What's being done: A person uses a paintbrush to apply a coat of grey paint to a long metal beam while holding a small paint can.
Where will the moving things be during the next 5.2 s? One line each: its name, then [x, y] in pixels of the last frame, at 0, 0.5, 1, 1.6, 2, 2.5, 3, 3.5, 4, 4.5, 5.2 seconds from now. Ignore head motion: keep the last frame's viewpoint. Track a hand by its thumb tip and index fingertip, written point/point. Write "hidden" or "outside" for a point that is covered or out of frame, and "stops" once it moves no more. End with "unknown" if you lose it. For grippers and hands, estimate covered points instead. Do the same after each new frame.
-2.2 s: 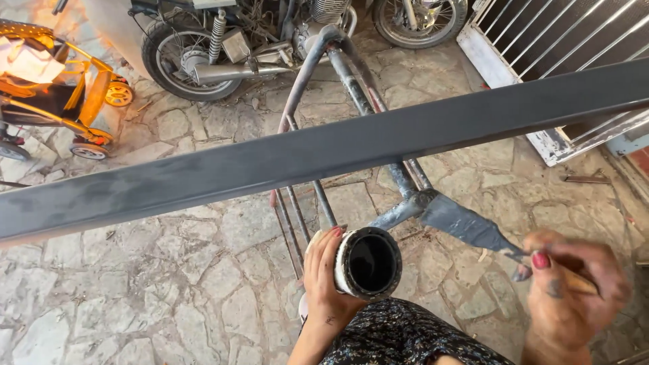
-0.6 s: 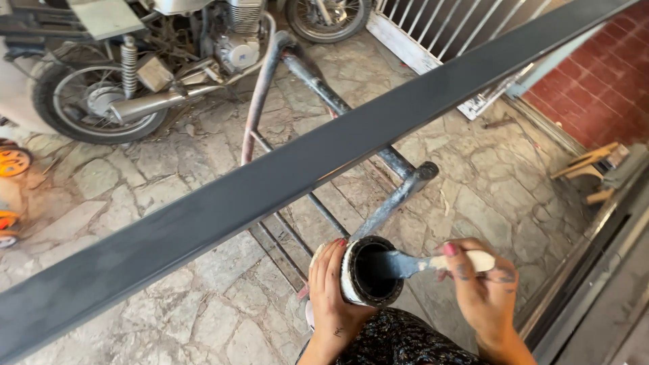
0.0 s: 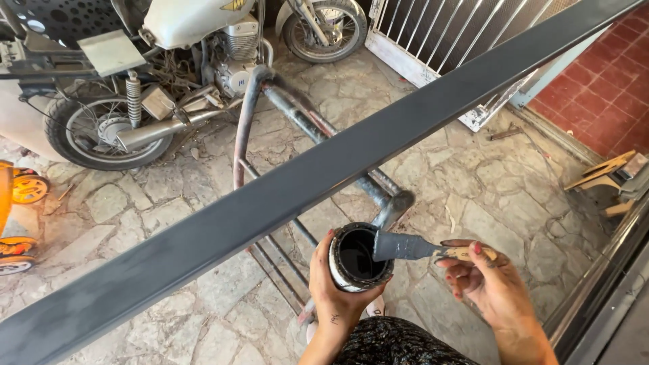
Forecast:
small paint can: [359, 258] [365, 240] [349, 264] [352, 270] [359, 266] [353, 271] [337, 286] [328, 291] [346, 280] [364, 269] [379, 266]
paintbrush with wooden handle: [434, 249] [429, 180] [423, 174] [479, 149] [440, 162] [404, 189] [381, 199] [452, 153] [452, 158] [457, 157] [468, 154]
left hand: [384, 276]/[330, 233] [393, 253]/[333, 224] [382, 272]/[315, 251] [383, 278]/[319, 256] [390, 276]/[326, 252] [385, 279]/[319, 258] [372, 294]/[302, 275] [363, 296]/[294, 279] [381, 287]/[313, 265] [399, 280]/[331, 255] [413, 273]/[345, 254]
right hand: [471, 251]/[450, 247] [441, 180]/[436, 180] [435, 176]/[428, 173] [477, 155]/[474, 154] [448, 160]/[438, 165] [414, 191]/[406, 189] [394, 204]/[389, 197] [451, 161]/[451, 159] [453, 169]/[449, 164] [463, 166]/[458, 162] [469, 161]/[465, 159]

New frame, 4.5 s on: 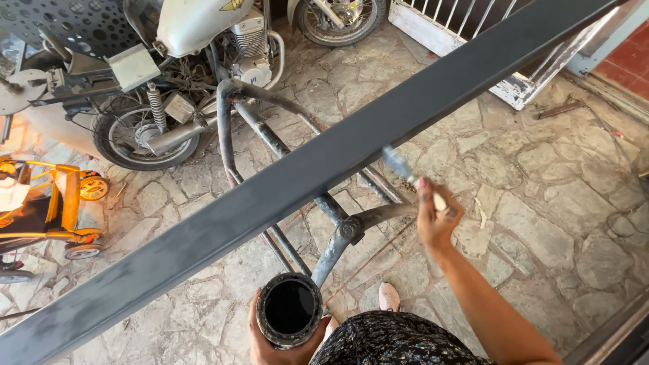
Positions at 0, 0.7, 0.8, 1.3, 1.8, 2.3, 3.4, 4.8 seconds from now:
small paint can: [289, 309] [307, 307] [312, 304] [316, 312] [301, 335] [278, 345] [268, 317] [424, 226]
paintbrush with wooden handle: [414, 179] [429, 174] [389, 198] [389, 194] [410, 177] [284, 254] [509, 197] [507, 202]
left hand: [327, 322]/[256, 293] [346, 315]/[271, 293] [349, 313]/[276, 292] [355, 318]/[281, 302] [340, 334]/[266, 329] [318, 350]/[244, 337] [300, 335]/[240, 294] [455, 236]/[388, 209]
right hand: [421, 190]/[416, 185] [430, 183]/[426, 180] [400, 202]/[398, 196] [394, 203]/[388, 200] [414, 186]/[413, 181] [298, 262]/[288, 245] [522, 207]/[523, 206] [535, 198]/[523, 193]

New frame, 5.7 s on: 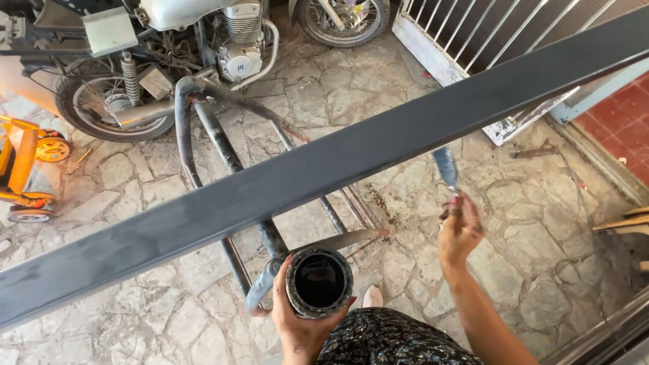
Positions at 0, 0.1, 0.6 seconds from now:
small paint can: [318, 282] [316, 285] [295, 309]
paintbrush with wooden handle: [453, 190] [416, 197] [445, 185]
left hand: [349, 298]/[286, 261] [348, 303]/[282, 262] [330, 334]/[269, 273]
right hand: [446, 200]/[448, 190] [417, 210]/[415, 200] [437, 202]/[438, 191]

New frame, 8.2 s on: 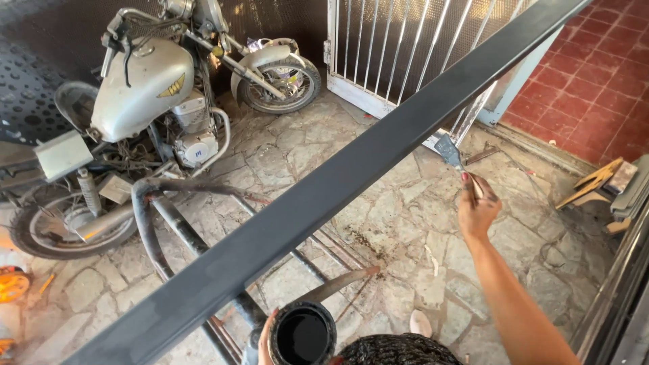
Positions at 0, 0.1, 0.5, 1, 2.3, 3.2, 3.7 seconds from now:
small paint can: hidden [311, 323] [395, 273] [455, 239] [461, 224] [434, 230] [441, 226]
paintbrush with wooden handle: [461, 169] [473, 170] [580, 189] [535, 199] [505, 198] [502, 213] [494, 181]
right hand: [462, 178]/[457, 179] [479, 179]/[479, 172] [607, 172]/[609, 182] [553, 189]/[551, 187] [528, 193]/[517, 195] [518, 202]/[500, 210] [516, 185]/[495, 180]

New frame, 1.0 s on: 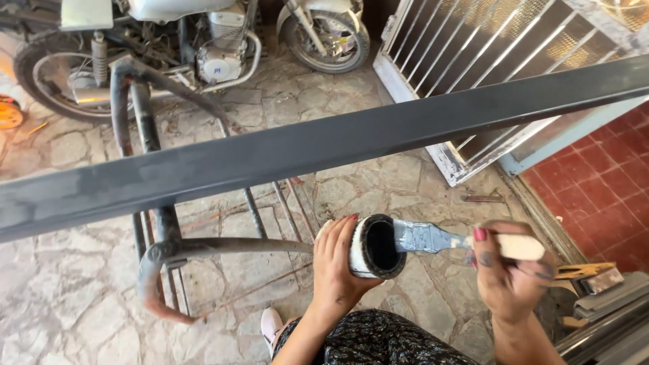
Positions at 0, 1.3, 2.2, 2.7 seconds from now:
small paint can: [376, 247] [392, 237] [382, 236] [379, 232]
paintbrush with wooden handle: [461, 241] [453, 235] [447, 249] [453, 215]
left hand: [389, 271]/[355, 220] [417, 254]/[364, 212] [371, 235]/[360, 211] [402, 249]/[354, 208]
right hand: [483, 240]/[482, 237] [477, 241]/[467, 237] [467, 246]/[448, 246] [470, 228]/[455, 214]

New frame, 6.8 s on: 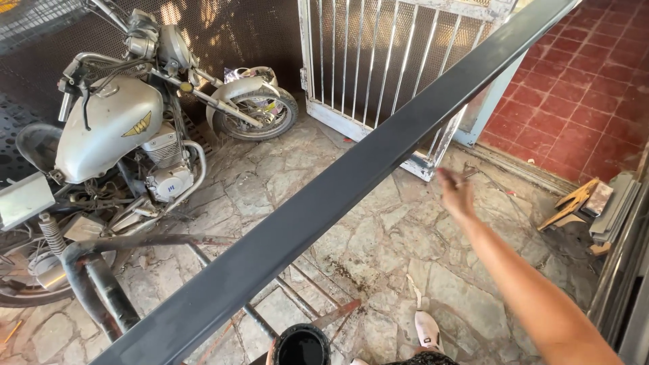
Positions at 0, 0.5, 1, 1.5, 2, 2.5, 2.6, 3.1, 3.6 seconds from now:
small paint can: hidden hidden hidden [392, 280] [403, 286] [385, 281] [382, 279] [403, 237] [411, 233]
paintbrush with wooden handle: [444, 174] [415, 188] [404, 211] [499, 202] [424, 264] [432, 244] [435, 238] [469, 223] [454, 151]
right hand: [434, 171]/[433, 169] [419, 188]/[412, 190] [418, 219]/[406, 212] [532, 189]/[530, 199] [427, 258]/[426, 261] [448, 231]/[443, 236] [450, 224]/[435, 225] [485, 220]/[472, 218] [462, 154]/[458, 151]

